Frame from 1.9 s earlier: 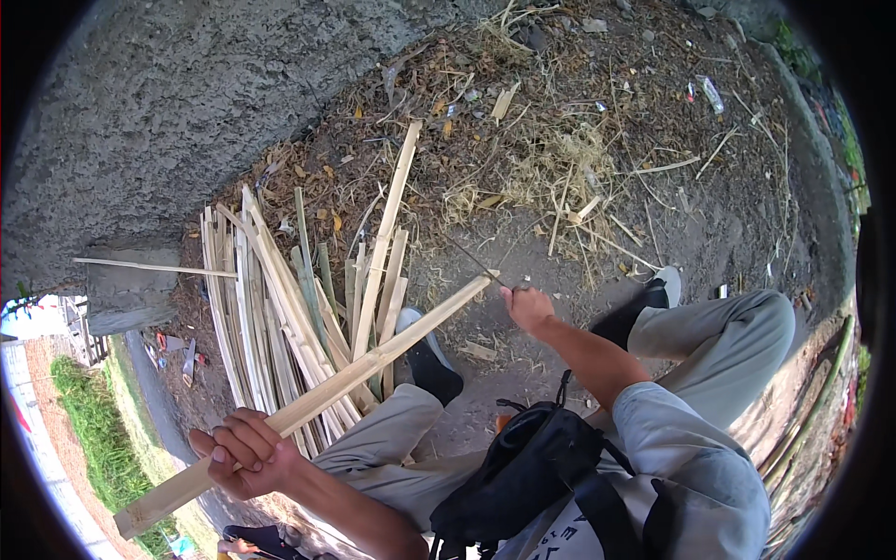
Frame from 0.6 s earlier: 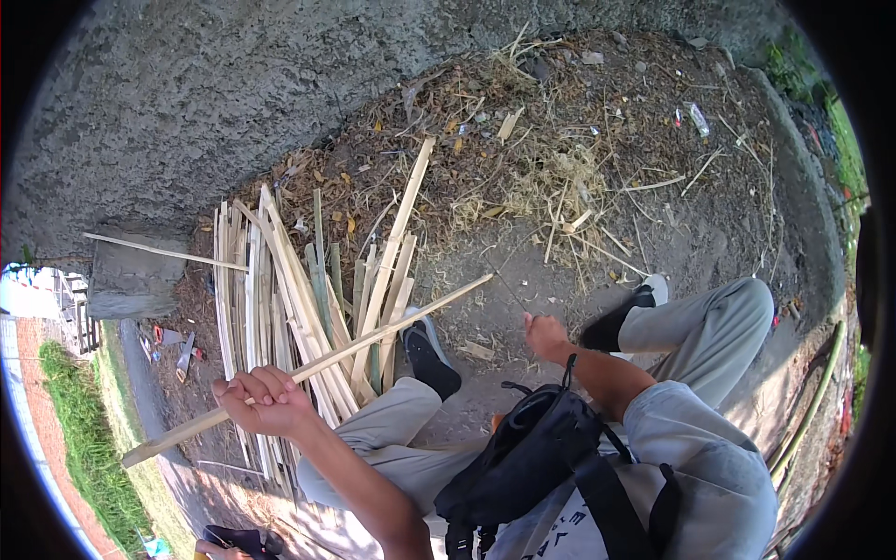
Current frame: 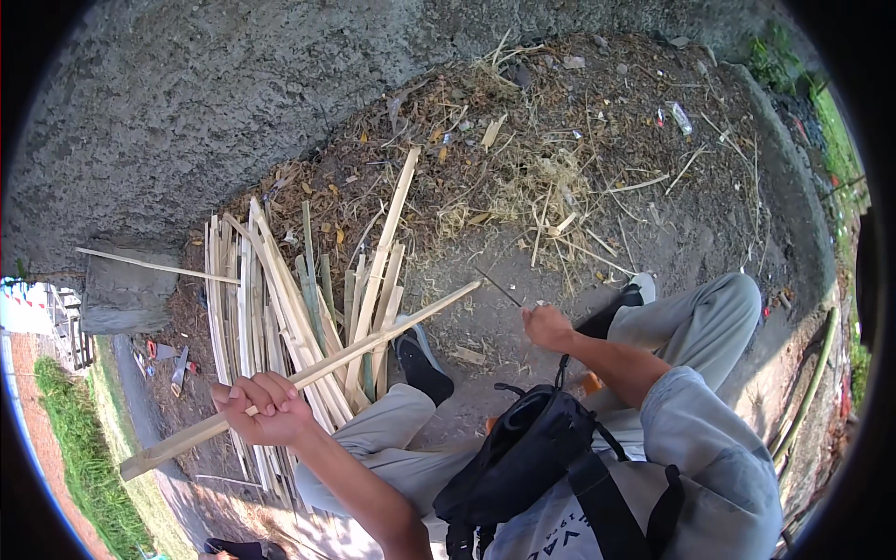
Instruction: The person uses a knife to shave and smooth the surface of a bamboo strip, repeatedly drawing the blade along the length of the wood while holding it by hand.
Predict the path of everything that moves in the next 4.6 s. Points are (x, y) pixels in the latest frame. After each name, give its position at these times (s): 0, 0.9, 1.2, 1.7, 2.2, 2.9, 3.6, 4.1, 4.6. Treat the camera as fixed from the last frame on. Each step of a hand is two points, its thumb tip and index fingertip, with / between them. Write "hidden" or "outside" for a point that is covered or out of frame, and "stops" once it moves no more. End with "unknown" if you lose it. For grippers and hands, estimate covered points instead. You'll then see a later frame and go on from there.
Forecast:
long bamboo strip with green back: (333, 363) (356, 348) (382, 354) (391, 364) (384, 358) (362, 365) (361, 363) (357, 356) (356, 350)
long dark-bladed knife: (510, 297) (433, 299) (450, 295) (440, 304) (441, 307) (444, 326) (451, 313) (479, 314) (509, 300)
left hand: (230, 383)/(238, 400) (219, 412)/(253, 363) (245, 440)/(293, 377) (256, 464)/(306, 400) (246, 453)/(291, 392) (225, 444)/(263, 391) (227, 443)/(270, 389) (220, 428)/(262, 372) (226, 417)/(274, 361)
right hand: (523, 308)/(532, 321) (476, 313)/(489, 335) (480, 316)/(490, 336) (476, 322)/(487, 344) (481, 319)/(492, 339) (484, 331)/(493, 349) (489, 326)/(498, 344) (502, 326)/(510, 346) (522, 314)/(531, 334)

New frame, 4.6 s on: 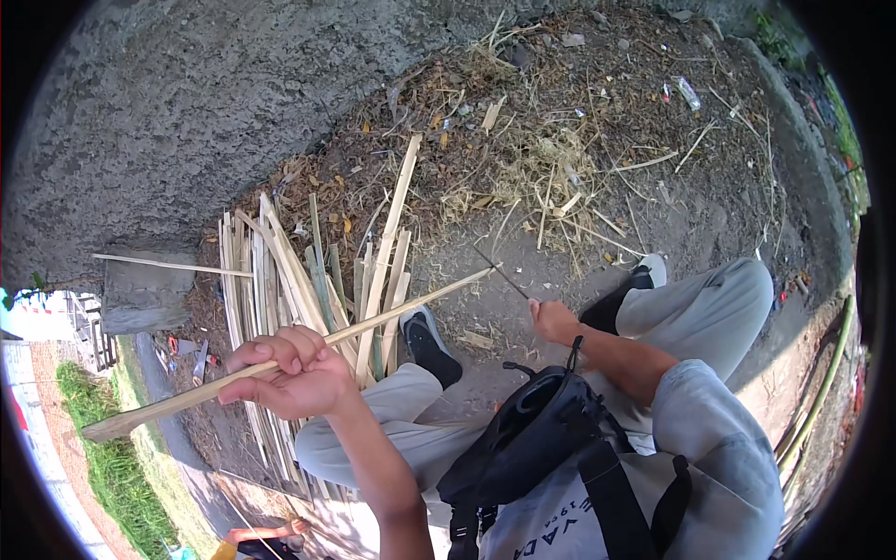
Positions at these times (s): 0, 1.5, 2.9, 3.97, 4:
long dark-bladed knife: (512, 284) (522, 284) (514, 284) (495, 291) (493, 291)
left hand: (219, 401)/(260, 349) (217, 397)/(249, 351) (209, 399)/(236, 360) stops

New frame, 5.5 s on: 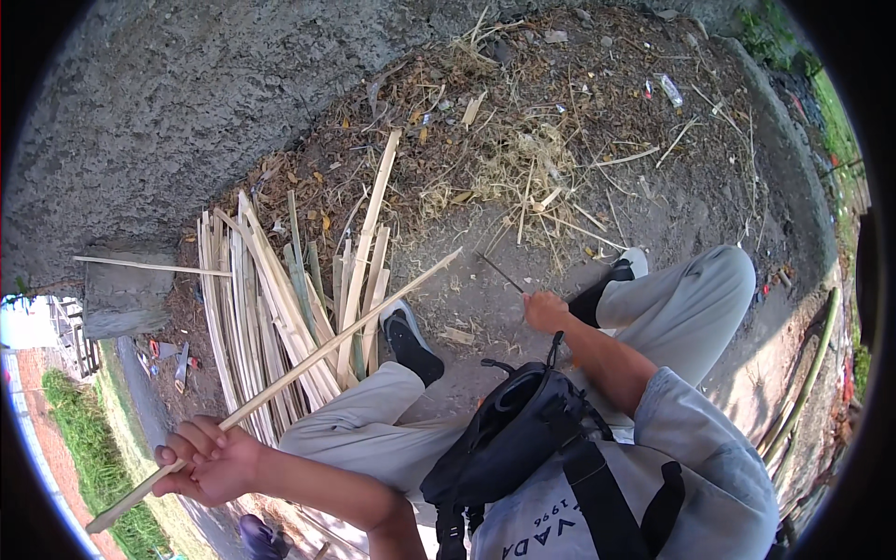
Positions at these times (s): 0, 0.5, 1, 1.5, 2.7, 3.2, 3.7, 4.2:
long bamboo strip with green back: (302, 367) (291, 362) (291, 356) (275, 370) (280, 289) (247, 295) (245, 305) (287, 310)
long dark-bladed knife: (510, 280) (530, 262) (521, 266) (556, 163) (528, 241) (532, 248) (531, 254) (527, 255)
left hand: (160, 476)/(177, 441) (178, 446)/(188, 407) (177, 434)/(188, 398) (176, 441)/(186, 405) (263, 284)/(209, 269) (252, 279)/(220, 281) (241, 284)/(226, 295) (212, 300)/(216, 297)
right hand: (526, 293)/(538, 304) (534, 268)/(546, 284) (542, 273)/(559, 279) (566, 188)/(580, 204) (532, 266)/(547, 279) (534, 270)/(551, 281) (533, 274)/(549, 285) (531, 277)/(546, 285)

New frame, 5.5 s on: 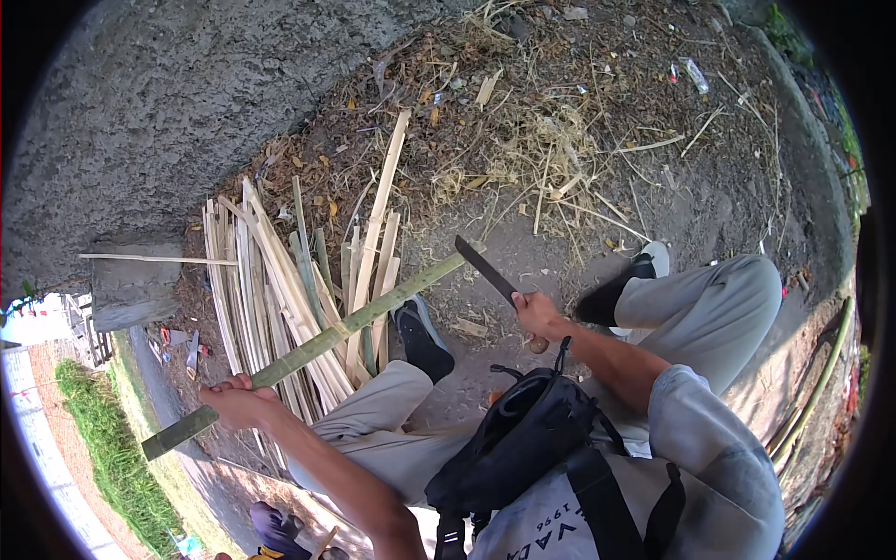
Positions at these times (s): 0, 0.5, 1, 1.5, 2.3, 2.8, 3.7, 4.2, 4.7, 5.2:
long bamboo strip with green back: (316, 346) (318, 344) (321, 349) (323, 349) (307, 356) (299, 351) (295, 350) (296, 344) (304, 339) (308, 338)
long dark-bladed knife: (497, 280) (484, 283) (464, 285) (492, 280) (509, 276) (479, 285) (501, 283) (494, 282) (497, 282) (479, 285)
left hand: (202, 379)/(221, 391) (203, 382)/(223, 395) (202, 389)/(224, 400) (199, 386)/(226, 400) (193, 376)/(231, 396) (185, 368)/(228, 381) (187, 359)/(229, 372) (185, 359)/(224, 370) (187, 362)/(218, 372) (185, 365)/(214, 371)
right hand: (516, 286)/(520, 309) (509, 290)/(518, 315) (490, 301)/(500, 304) (508, 302)/(518, 306) (521, 306)/(527, 305) (508, 307)/(517, 309) (511, 310)/(519, 310) (512, 314)/(521, 316) (517, 315)/(521, 310) (506, 311)/(512, 311)

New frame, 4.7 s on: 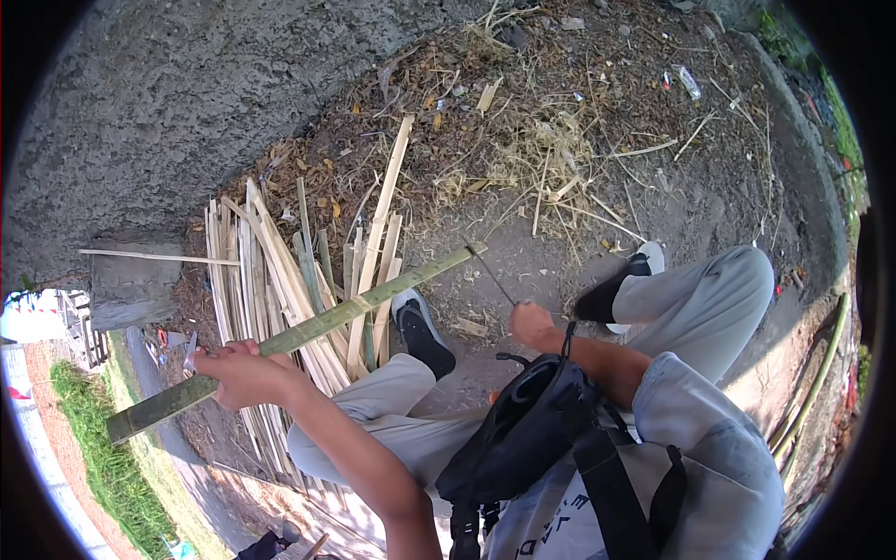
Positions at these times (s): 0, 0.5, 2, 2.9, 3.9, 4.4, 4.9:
long bamboo strip with green back: (314, 328) (317, 327) (328, 326) (327, 324) (369, 316) (344, 332) (350, 344)
long dark-bladed knife: (498, 284) (481, 287) (500, 285) (471, 283) (463, 262) (442, 279) (445, 271)
left hand: (195, 347)/(226, 359) (192, 349)/(222, 357) (194, 350)/(236, 377) (183, 400)/(241, 371) (214, 350)/(279, 375) (210, 356)/(261, 381) (227, 375)/(285, 398)
right hand: (518, 315)/(521, 312) (507, 312)/(513, 312) (510, 314)/(518, 317) (494, 298)/(506, 307) (485, 289)/(491, 310) (471, 299)/(481, 308) (475, 292)/(486, 304)

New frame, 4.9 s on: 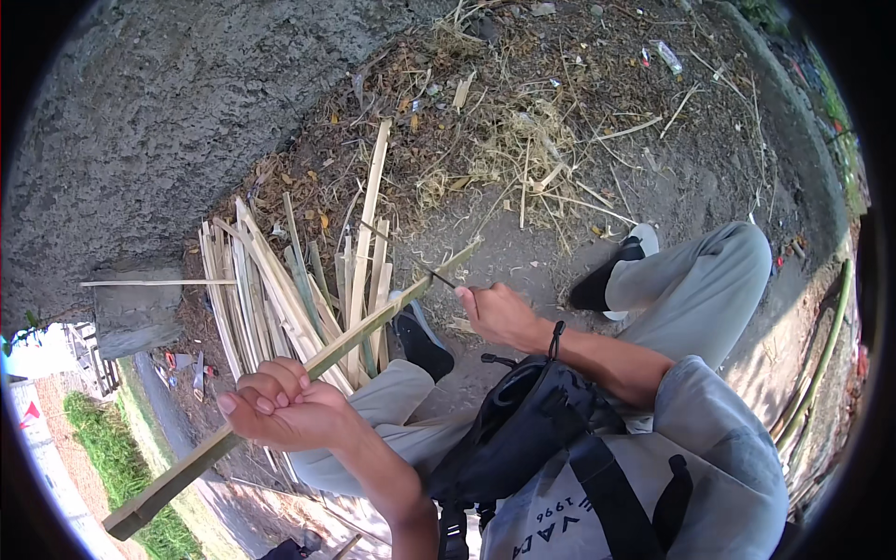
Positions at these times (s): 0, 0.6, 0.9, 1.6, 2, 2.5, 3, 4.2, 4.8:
long dark-bladed knife: (430, 272) (425, 279) (427, 280) (447, 270) (399, 306) (418, 281) (433, 270) (447, 280) (506, 263)
right hand: (462, 291)/(475, 301) (460, 295)/(471, 313) (464, 292)/(477, 310) (469, 298)/(482, 307) (444, 313)/(461, 323) (458, 295)/(474, 311) (463, 293)/(477, 306) (476, 291)/(490, 309) (513, 278)/(525, 292)

